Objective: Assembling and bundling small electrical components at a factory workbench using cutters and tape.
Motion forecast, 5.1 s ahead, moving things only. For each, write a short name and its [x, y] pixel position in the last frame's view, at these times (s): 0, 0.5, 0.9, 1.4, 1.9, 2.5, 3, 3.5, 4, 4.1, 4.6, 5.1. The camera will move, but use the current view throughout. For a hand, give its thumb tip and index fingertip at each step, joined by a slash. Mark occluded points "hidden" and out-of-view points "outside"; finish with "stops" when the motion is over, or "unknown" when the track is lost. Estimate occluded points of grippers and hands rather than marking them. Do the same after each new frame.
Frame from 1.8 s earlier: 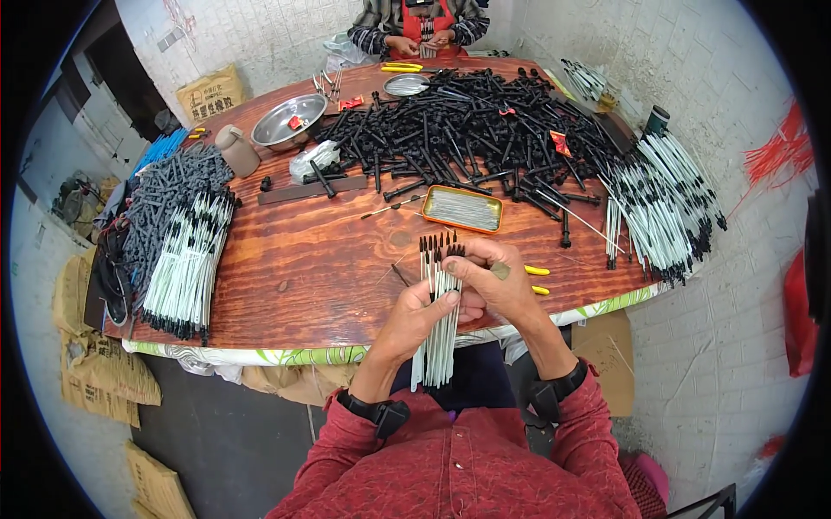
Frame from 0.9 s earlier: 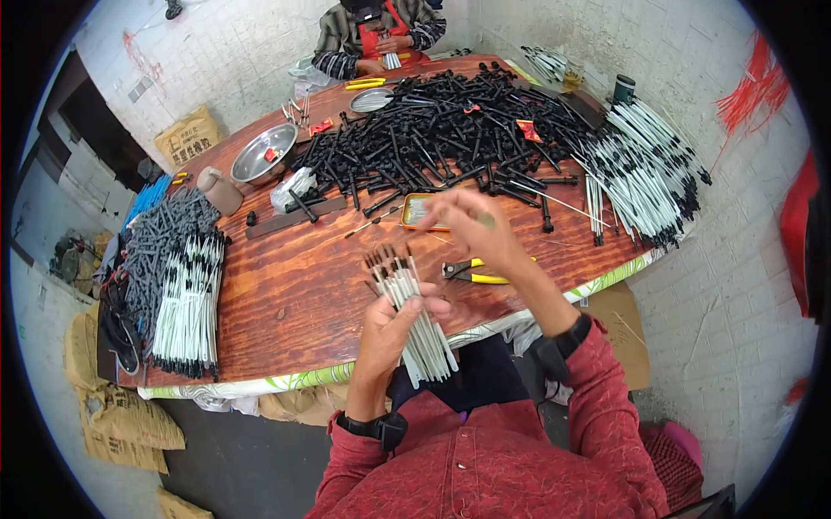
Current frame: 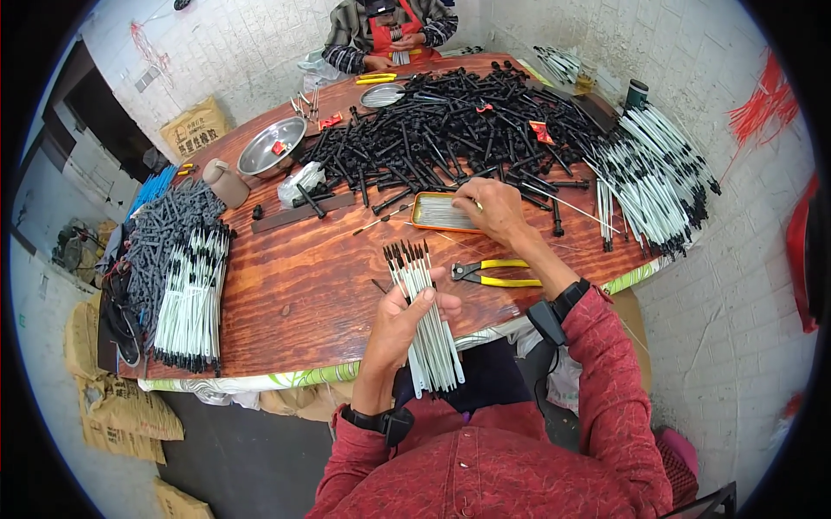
thin metal wire: hidden [445, 245] [441, 247] [437, 246] [437, 250] [452, 257] [454, 263] [446, 257] stops
left hand: [432, 289]/[439, 270] [436, 290]/[439, 268] [437, 290]/[443, 267] [437, 289]/[442, 268] [435, 292]/[441, 271] [444, 295]/[450, 277] [445, 307]/[451, 287] [444, 301]/[453, 283] stops
right hand: [459, 206]/[461, 199] [458, 240]/[444, 236] [455, 248]/[439, 241] [457, 249]/[437, 242] [453, 254]/[432, 244] [467, 249]/[449, 242] [468, 269]/[454, 260] [462, 261]/[448, 252] [466, 262]/[442, 252] [466, 263]/[440, 253] [464, 264]/[444, 256] [463, 265]/[447, 256]

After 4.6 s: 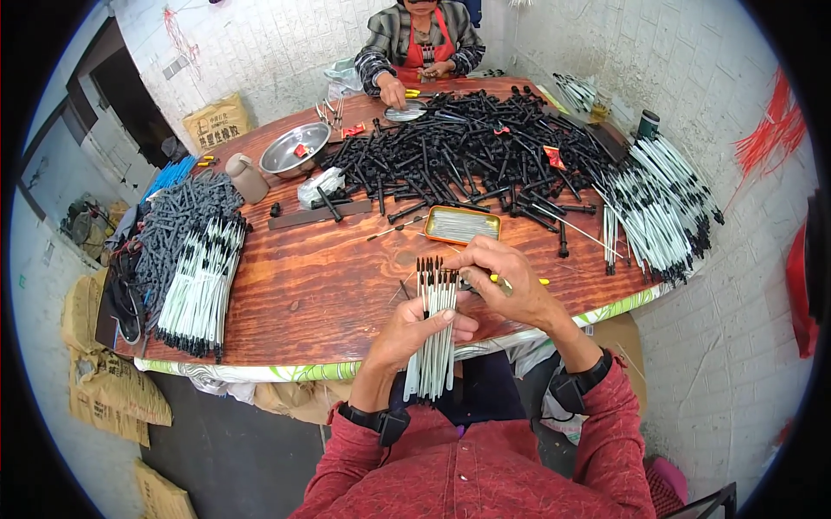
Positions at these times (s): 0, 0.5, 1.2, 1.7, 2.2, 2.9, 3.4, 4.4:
thin metal wire: [452, 269] [449, 267] [440, 273] [438, 272] [434, 270] [438, 273] [436, 277] [431, 271]
left hand: [453, 309]/[465, 294] [451, 304]/[463, 290] [449, 302]/[466, 294] [437, 292]/[465, 297] [437, 289]/[464, 303] [443, 295]/[466, 307] [437, 293]/[466, 308] [435, 291]/[461, 306]

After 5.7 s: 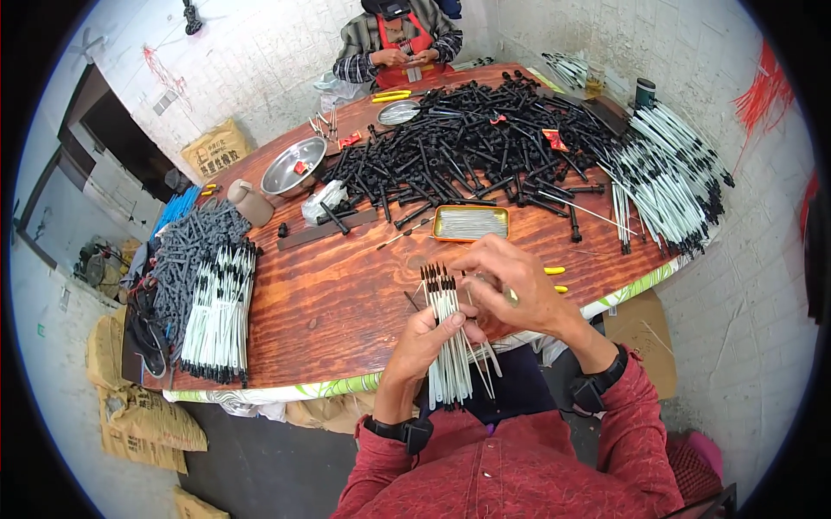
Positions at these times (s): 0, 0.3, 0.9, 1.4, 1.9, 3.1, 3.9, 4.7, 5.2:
bundle of white rods with black tips: [448, 337] [448, 338] [439, 353] [430, 374] [434, 359] [437, 354] [442, 354] stops
left hand: [461, 315]/[473, 312] [459, 319]/[471, 318] [425, 343]/[446, 334] [410, 377]/[435, 372] [428, 349]/[444, 346] [432, 345]/[452, 341] [452, 343]/[470, 340] [453, 349]/[470, 345] [456, 348]/[471, 343]
right hand: [475, 279]/[461, 269] [465, 285]/[459, 271] [479, 331]/[443, 328] [457, 365]/[435, 343] [444, 356]/[420, 379] [469, 330]/[451, 314] [434, 310]/[425, 303] [466, 244]/[455, 240] [476, 227]/[479, 223]

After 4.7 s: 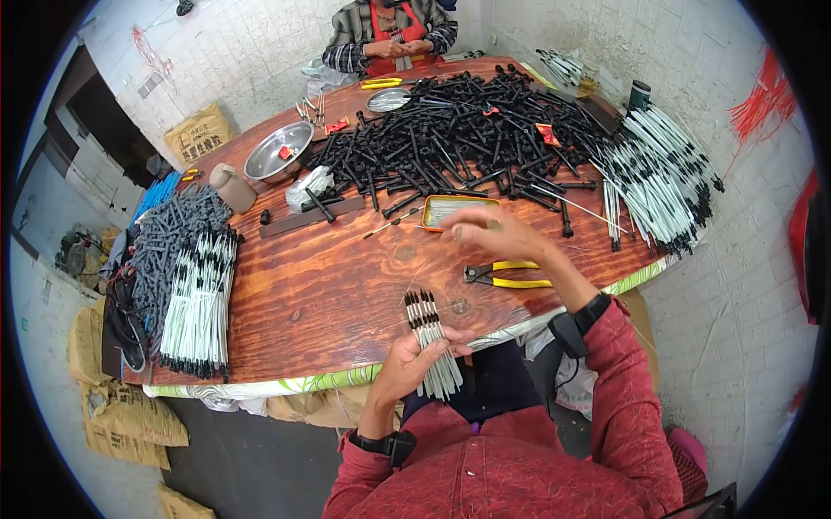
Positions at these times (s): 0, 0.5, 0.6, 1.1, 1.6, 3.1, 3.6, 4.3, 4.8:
thin metal wire: hidden hidden hidden [463, 204] [441, 305] [447, 307] [447, 302] [445, 309] [443, 313]
right hand: [459, 234]/[447, 229] [467, 217]/[470, 213] [469, 216]/[474, 214] [474, 205]/[471, 199] [472, 289]/[453, 283] [463, 289]/[437, 281] [468, 294]/[441, 278] [460, 289]/[444, 284] [455, 292]/[445, 287]

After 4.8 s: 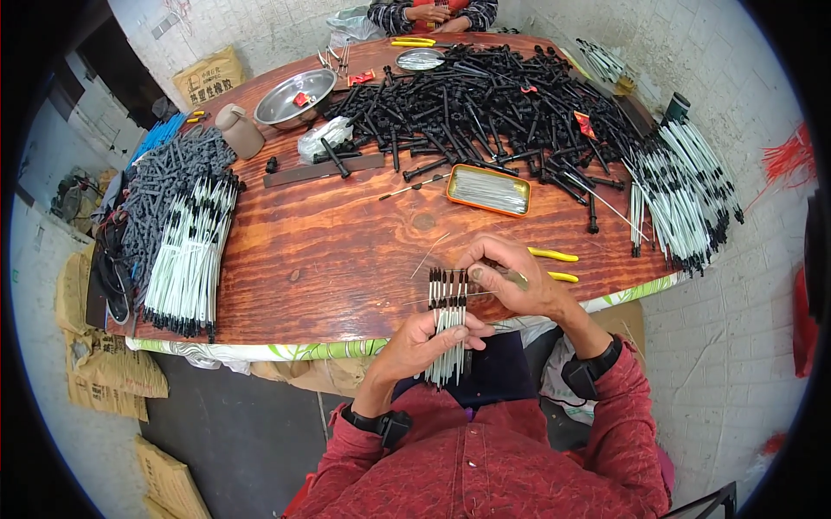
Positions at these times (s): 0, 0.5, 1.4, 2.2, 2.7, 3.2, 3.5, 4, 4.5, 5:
thin metal wire: [461, 296] [459, 291] [456, 291] [446, 300] [443, 303] [440, 306] [441, 303] [443, 298] [449, 297] [451, 298]
right hand: [477, 275]/[467, 268] [468, 272]/[455, 264] [476, 272]/[459, 265] [458, 281]/[445, 266] [459, 283]/[447, 271] [458, 281]/[444, 272] [457, 282]/[444, 273] [454, 281]/[440, 269] [459, 275]/[448, 266] [458, 276]/[447, 268]

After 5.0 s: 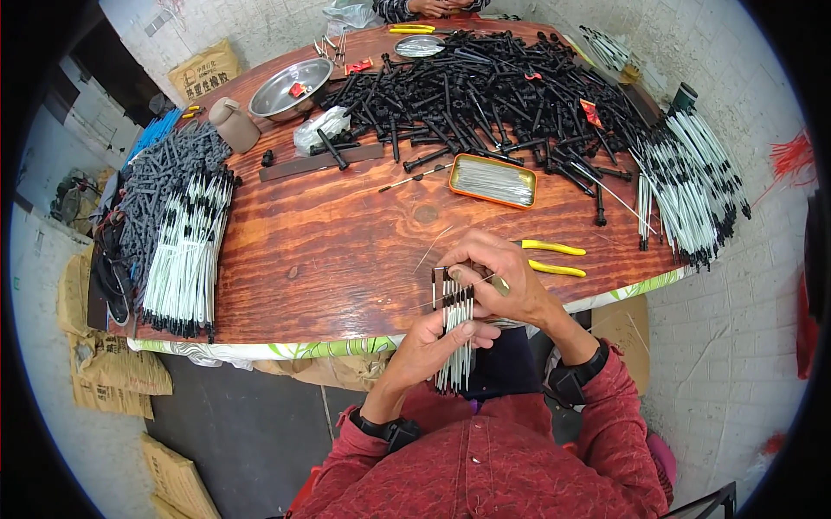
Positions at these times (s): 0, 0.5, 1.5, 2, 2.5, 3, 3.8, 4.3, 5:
bundle of white rods with black tips: [453, 328] [454, 330] [449, 329] [447, 330] [432, 349] [438, 361] [435, 357] [420, 357] [435, 357]
left hand: [470, 323]/[486, 310] [471, 325]/[486, 314] [465, 325]/[481, 318] [463, 325]/[478, 322] [417, 357]/[437, 361] [408, 354]/[418, 358] [400, 339]/[415, 340] [372, 289]/[387, 282] [398, 290]/[409, 272]
right hand: [462, 273]/[450, 264] [461, 275]/[448, 268] [471, 278]/[461, 258] [467, 274]/[465, 263] [458, 363]/[425, 328] [445, 398]/[441, 350] [463, 383]/[432, 364] [488, 354]/[472, 347] [438, 348]/[416, 370]

